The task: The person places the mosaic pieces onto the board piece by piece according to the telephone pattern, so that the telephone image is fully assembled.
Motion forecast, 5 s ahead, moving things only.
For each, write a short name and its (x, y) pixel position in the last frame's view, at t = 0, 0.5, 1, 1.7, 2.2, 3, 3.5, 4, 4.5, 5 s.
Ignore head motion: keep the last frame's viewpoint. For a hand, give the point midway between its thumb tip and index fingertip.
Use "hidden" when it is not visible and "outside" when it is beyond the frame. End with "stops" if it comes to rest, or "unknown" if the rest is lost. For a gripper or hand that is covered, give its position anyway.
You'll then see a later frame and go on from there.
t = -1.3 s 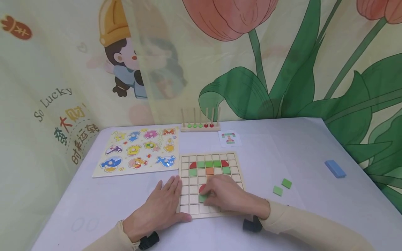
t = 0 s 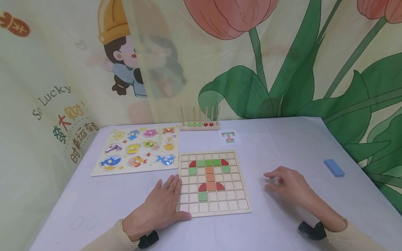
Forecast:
light green square tile: (277, 189) (277, 189) (273, 188) (245, 191) (221, 195) (212, 197) stops
right hand: (263, 184) (276, 191) (272, 191) (243, 192) (218, 196) (210, 199) (210, 198) (220, 193) (256, 185) (288, 185)

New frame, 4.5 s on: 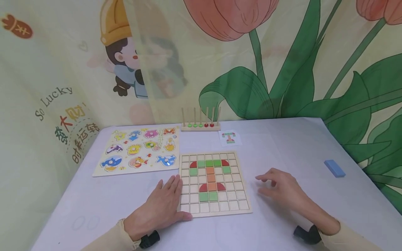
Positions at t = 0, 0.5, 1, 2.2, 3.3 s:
darker green square tile: (288, 182) (288, 182) (287, 182) (248, 186) hidden
right hand: (256, 185) (288, 185) (288, 184) (246, 189) unknown

